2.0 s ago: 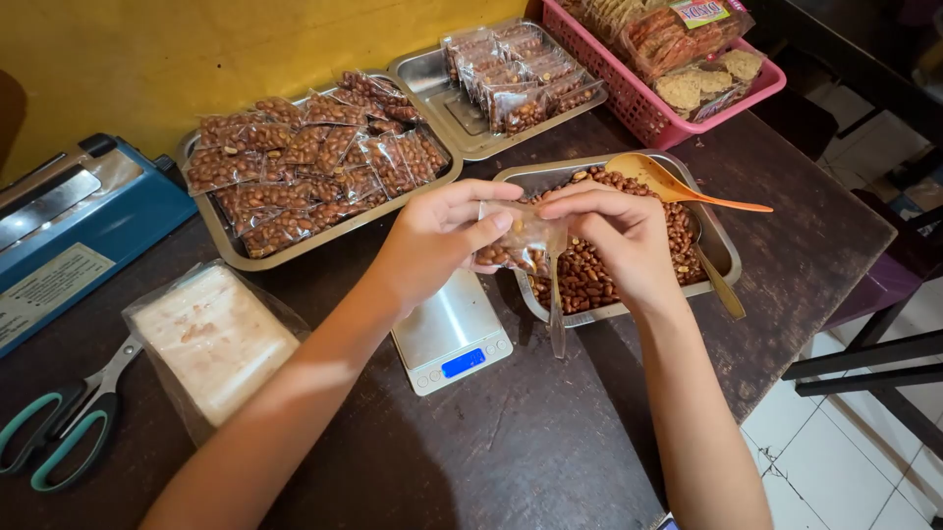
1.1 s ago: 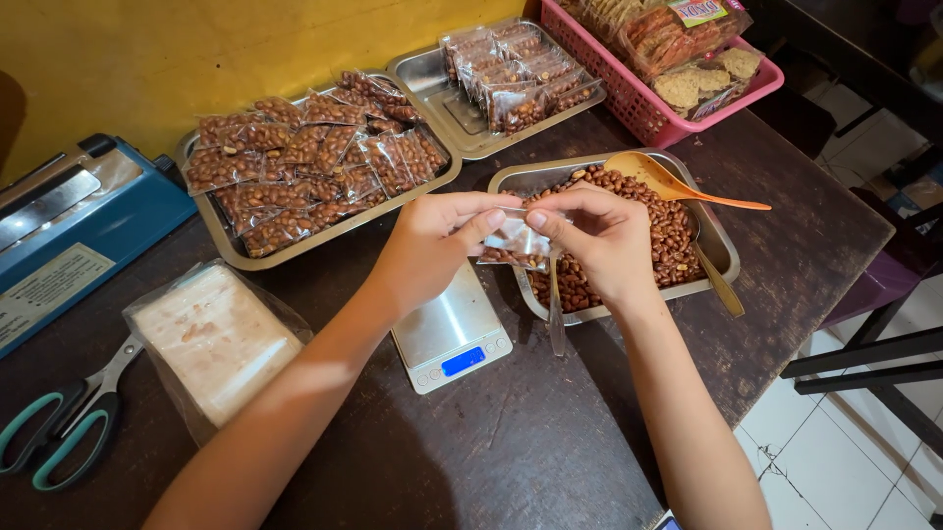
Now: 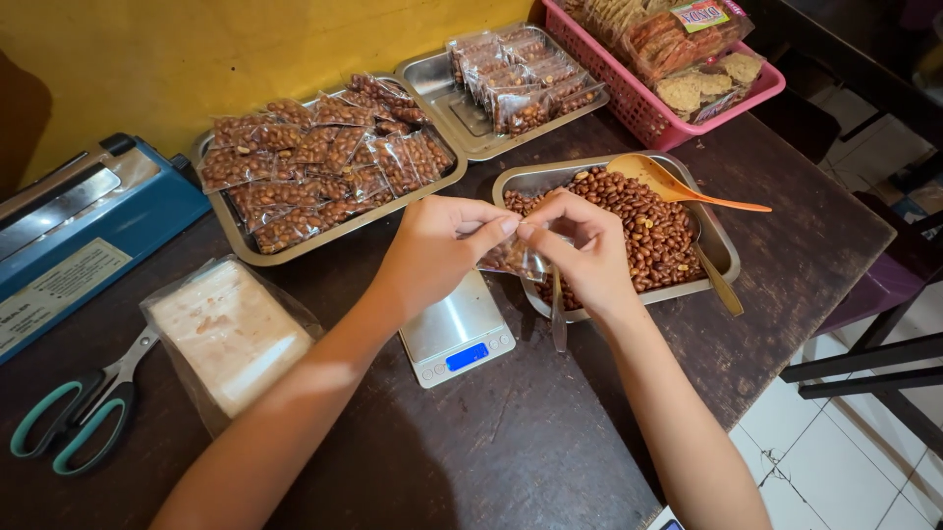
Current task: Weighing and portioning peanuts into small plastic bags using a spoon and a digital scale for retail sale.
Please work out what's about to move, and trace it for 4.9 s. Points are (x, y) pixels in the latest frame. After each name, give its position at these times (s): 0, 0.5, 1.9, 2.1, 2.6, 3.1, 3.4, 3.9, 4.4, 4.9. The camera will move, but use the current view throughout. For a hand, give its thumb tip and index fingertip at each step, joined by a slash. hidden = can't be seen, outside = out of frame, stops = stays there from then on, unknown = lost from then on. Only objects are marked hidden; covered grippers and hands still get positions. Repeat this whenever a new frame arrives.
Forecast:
small clear bag of peanuts: (514, 253) (523, 258) (533, 256) (534, 256) (536, 258) (548, 255) (543, 266) (551, 272) (553, 269) (556, 264)
left hand: (509, 223)/(519, 218) (518, 213)/(527, 211) (519, 216)/(527, 223) (515, 215)/(525, 224) (514, 218)/(523, 223) (542, 240)/(549, 215) (540, 251)/(538, 252) (536, 251)/(531, 264) (527, 246)/(521, 260) (518, 245)/(514, 252)
right hand: (517, 231)/(520, 230) (533, 221)/(533, 232) (560, 232)/(560, 230) (571, 225)/(565, 231) (565, 222)/(563, 231) (566, 231)/(570, 225) (541, 250)/(548, 242) (551, 249)/(557, 244) (563, 242)/(571, 238) (569, 236)/(578, 231)

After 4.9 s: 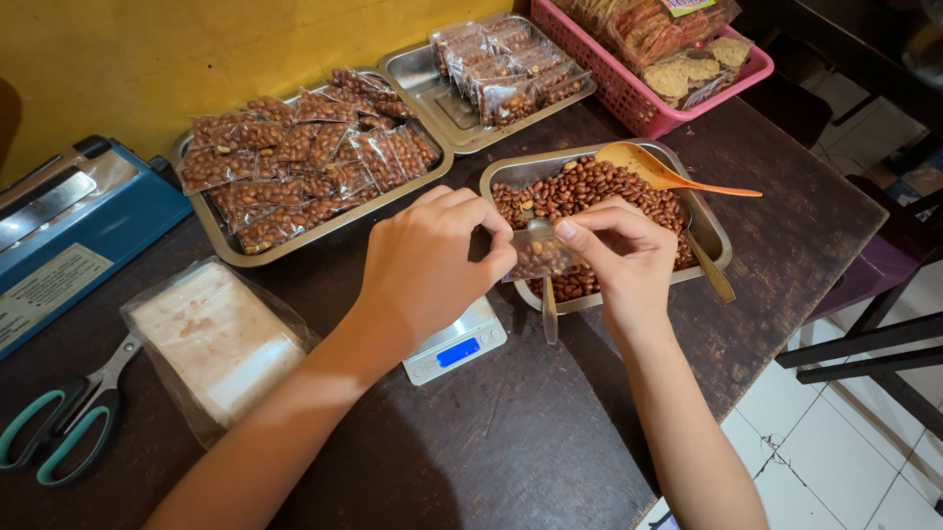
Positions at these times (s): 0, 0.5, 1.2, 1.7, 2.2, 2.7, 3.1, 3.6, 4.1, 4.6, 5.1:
small clear bag of peanuts: (541, 253) (542, 253) (564, 212) (540, 223) (535, 221) (532, 222) (530, 219) (539, 226) stops
left hand: (501, 236)/(497, 243) (497, 235)/(501, 240) (558, 275)/(552, 219) (566, 277)/(540, 187) (528, 233)/(520, 209) (534, 233)/(519, 204) (528, 232)/(514, 210) (530, 240)/(517, 218) (540, 250)/(529, 224) (533, 246)/(519, 221) (530, 244)/(517, 219)
right hand: (553, 225)/(562, 220) (560, 219)/(569, 215) (595, 195)/(600, 191) (564, 228)/(539, 220) (566, 204)/(568, 170) (560, 210)/(563, 199) (526, 241)/(537, 195) (520, 259)/(530, 217) (521, 263)/(529, 223) stops

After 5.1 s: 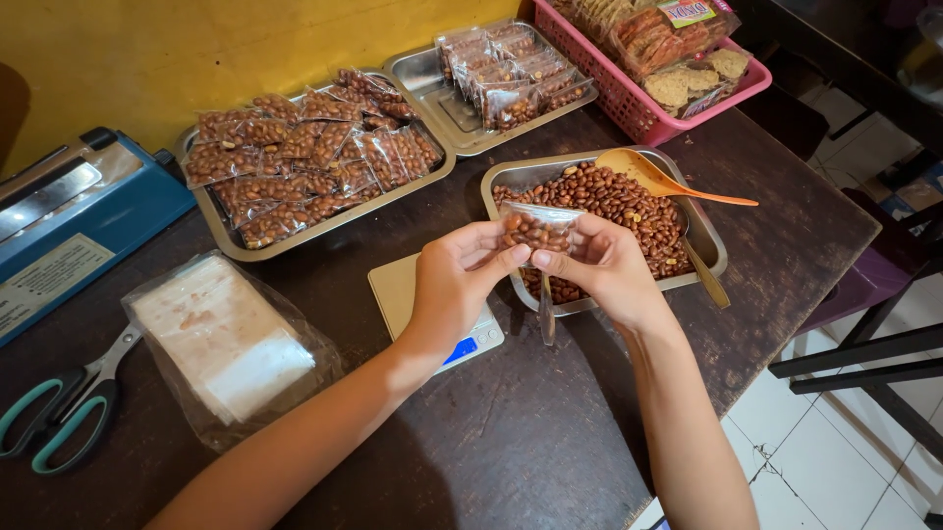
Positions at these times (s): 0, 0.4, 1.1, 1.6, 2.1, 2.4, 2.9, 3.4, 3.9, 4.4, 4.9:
small clear bag of peanuts: (538, 231) (536, 233) (536, 242) (537, 242) (539, 249) (536, 251) (526, 250) (521, 250) (521, 246) (530, 248) (534, 259)
left hand: (531, 245)/(519, 221) (535, 247)/(520, 223) (539, 240)/(529, 237) (536, 237)/(529, 233) (544, 245)/(535, 230) (538, 241)/(529, 233) (539, 248)/(525, 221) (538, 248)/(530, 228) (543, 262)/(527, 231) (555, 260)/(547, 234) (548, 267)/(542, 243)
right hand: (523, 260)/(529, 228) (522, 256)/(526, 229) (531, 248)/(532, 242) (527, 246)/(532, 244) (530, 248)/(533, 244) (542, 241)/(540, 249) (538, 233)/(543, 258) (536, 237)/(537, 249) (537, 226)/(538, 227) (539, 229)/(551, 242) (549, 223)/(546, 234)

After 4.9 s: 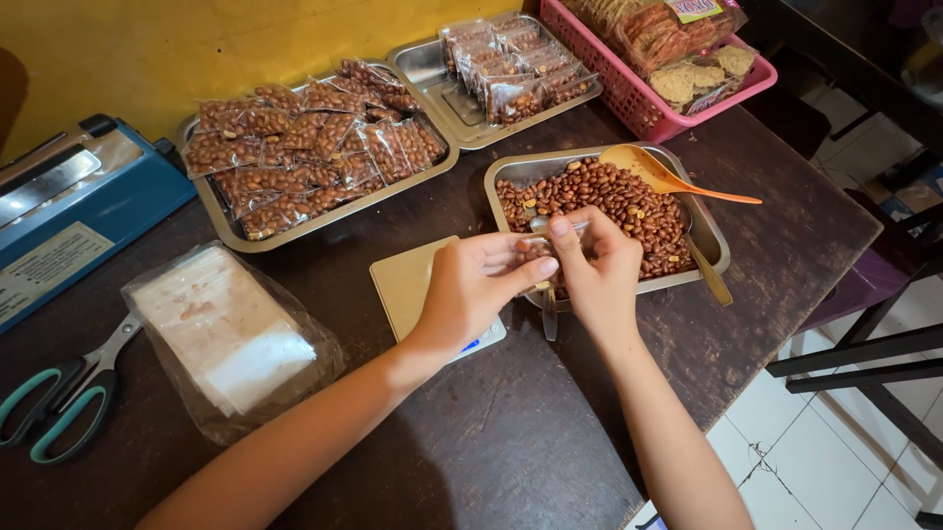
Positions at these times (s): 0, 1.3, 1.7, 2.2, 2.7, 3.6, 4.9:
small clear bag of peanuts: (539, 255) (545, 260) (552, 263) (552, 268) (544, 280) (528, 297) (462, 288)
left hand: (554, 262)/(547, 239) (563, 263)/(552, 244) (551, 250)/(544, 248) (536, 233)/(537, 231) (549, 262)/(541, 243) (522, 279)/(526, 266) (450, 262)/(437, 259)
right hand: (555, 218)/(551, 229) (547, 218)/(560, 222) (555, 211)/(565, 222) (572, 203)/(564, 229) (549, 216)/(548, 236) (534, 233)/(534, 246) (509, 235)/(510, 226)

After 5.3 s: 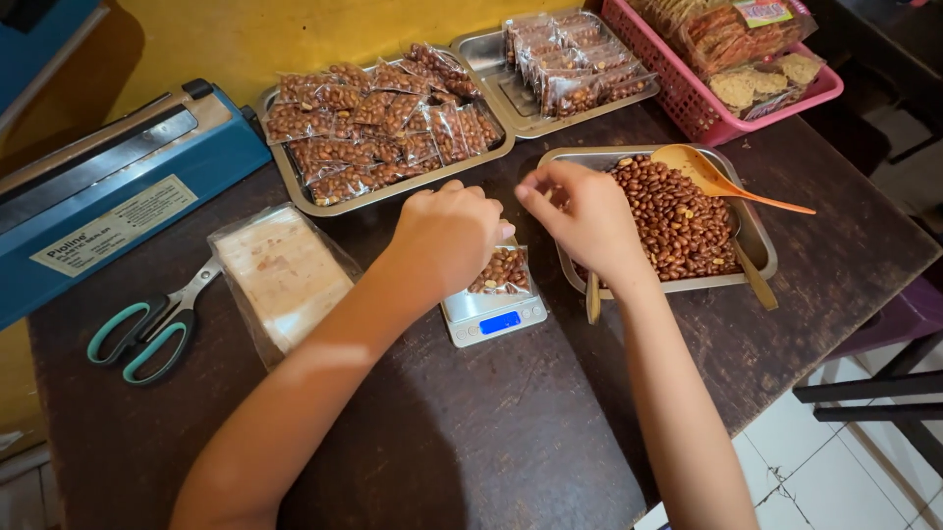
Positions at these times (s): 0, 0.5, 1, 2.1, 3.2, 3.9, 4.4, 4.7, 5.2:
small clear bag of peanuts: (501, 269) (494, 265) (495, 263) (560, 120) (596, 84) (596, 100) stops
left hand: (509, 224)/(488, 220) (483, 233)/(466, 244) (482, 251)/(465, 232) (549, 144)/(545, 111) (582, 90)/(589, 72) (520, 193)/(514, 197) (375, 340)/(369, 337) (343, 337)/(349, 325) (350, 341)/(348, 330)
right hand: (520, 196)/(523, 191) (512, 249)/(516, 246) (517, 266)/(526, 232) (630, 176)/(644, 163) (654, 161)/(660, 152) (605, 204)/(608, 194) (449, 363)/(437, 358) (421, 377)/(407, 354) (423, 381)/(408, 355)

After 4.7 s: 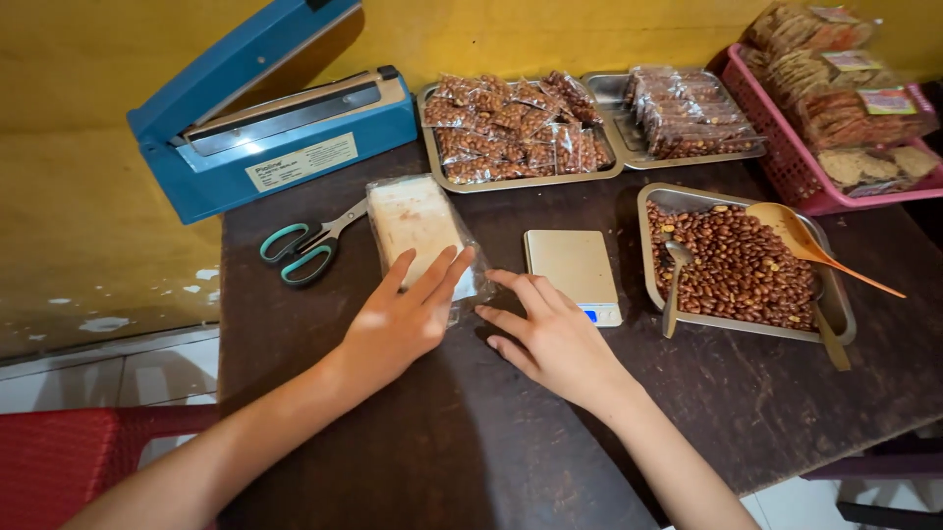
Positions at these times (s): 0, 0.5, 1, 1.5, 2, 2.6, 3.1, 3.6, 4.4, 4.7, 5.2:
empty clear plastic bag: hidden hidden (489, 315) (592, 250) (593, 232) (604, 253) (614, 258) (615, 257) (617, 243) stops
silver metal spoon: (675, 283) (675, 283) (675, 283) (675, 283) (675, 283) (675, 283) (675, 283) (675, 283) (675, 283) (675, 283) (686, 245)
left hand: (440, 291)/(447, 282) (446, 294)/(445, 286) (492, 334)/(493, 326) (601, 253)/(614, 241) (588, 236)/(596, 230) (603, 258)/(614, 243) (617, 269)/(629, 245) (621, 279)/(633, 239) (606, 249)/(615, 233) stops
right hand: (496, 338)/(487, 317) (498, 342)/(488, 318) (504, 334)/(497, 325) (624, 238)/(623, 230) (632, 233)/(628, 224) (636, 258)/(645, 247) (609, 290)/(615, 268) (633, 270)/(627, 278) (651, 308)/(657, 258) (647, 343)/(643, 284) (680, 259)/(677, 247)

